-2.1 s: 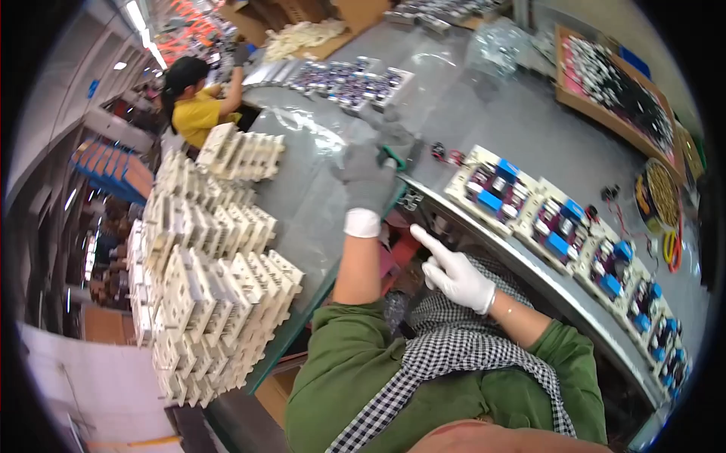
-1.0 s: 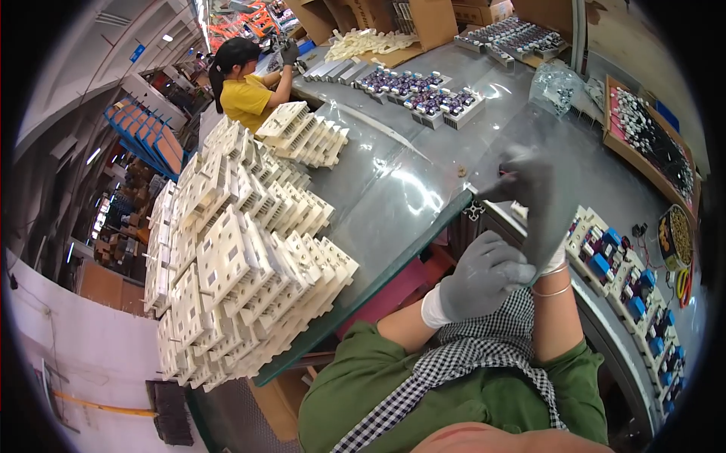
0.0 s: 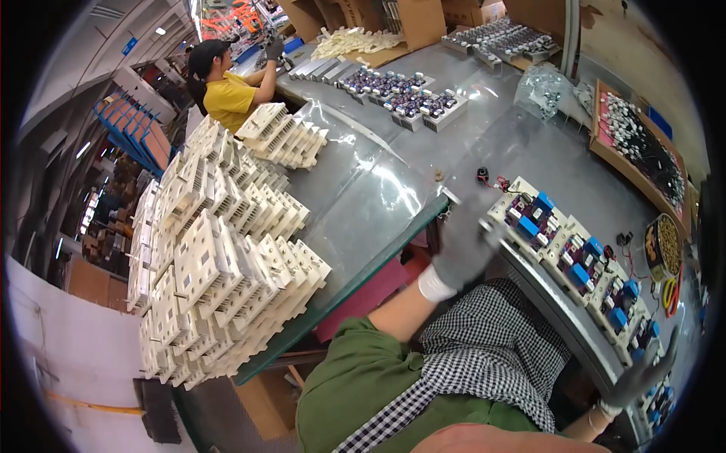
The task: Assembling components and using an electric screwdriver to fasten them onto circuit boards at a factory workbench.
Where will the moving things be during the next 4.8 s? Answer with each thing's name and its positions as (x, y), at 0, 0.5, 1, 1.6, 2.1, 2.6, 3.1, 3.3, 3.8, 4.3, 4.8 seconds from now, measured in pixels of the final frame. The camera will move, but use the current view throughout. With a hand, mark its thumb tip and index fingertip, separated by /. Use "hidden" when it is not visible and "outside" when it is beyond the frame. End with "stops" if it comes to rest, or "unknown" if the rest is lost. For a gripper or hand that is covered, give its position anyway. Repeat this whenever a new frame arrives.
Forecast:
left hand: (507, 227)/(502, 200) (451, 165)/(442, 147) (441, 165)/(436, 151) (460, 168)/(457, 155) (461, 168)/(459, 155) (461, 175)/(459, 164) (466, 169)/(463, 162) (463, 168)/(460, 161) stops
right hand: (660, 342)/(677, 330) (658, 357)/(670, 348) (648, 360)/(654, 345) (652, 370)/(658, 357) (654, 372)/(659, 358) (656, 371)/(656, 362) (658, 356)/(659, 345) (658, 356)/(660, 345) (654, 361)/(662, 351) (652, 366)/(659, 355) (652, 371)/(657, 360)

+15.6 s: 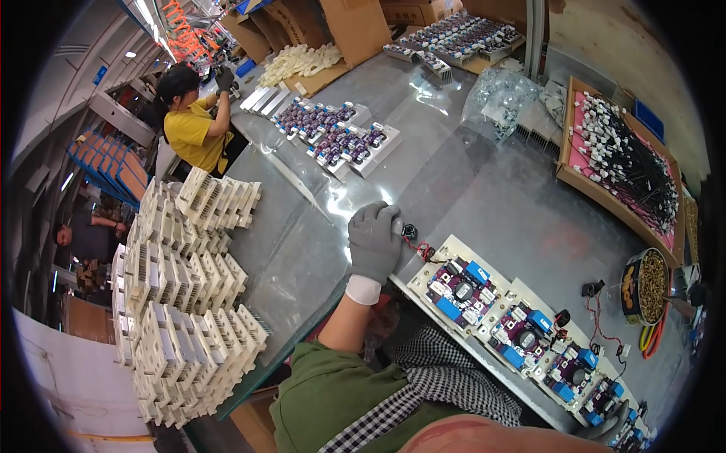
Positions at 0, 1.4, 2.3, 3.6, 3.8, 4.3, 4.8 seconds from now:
left hand: (397, 220)/(395, 209) (397, 220)/(396, 209) (398, 220)/(395, 208) (410, 208)/(408, 198) stops

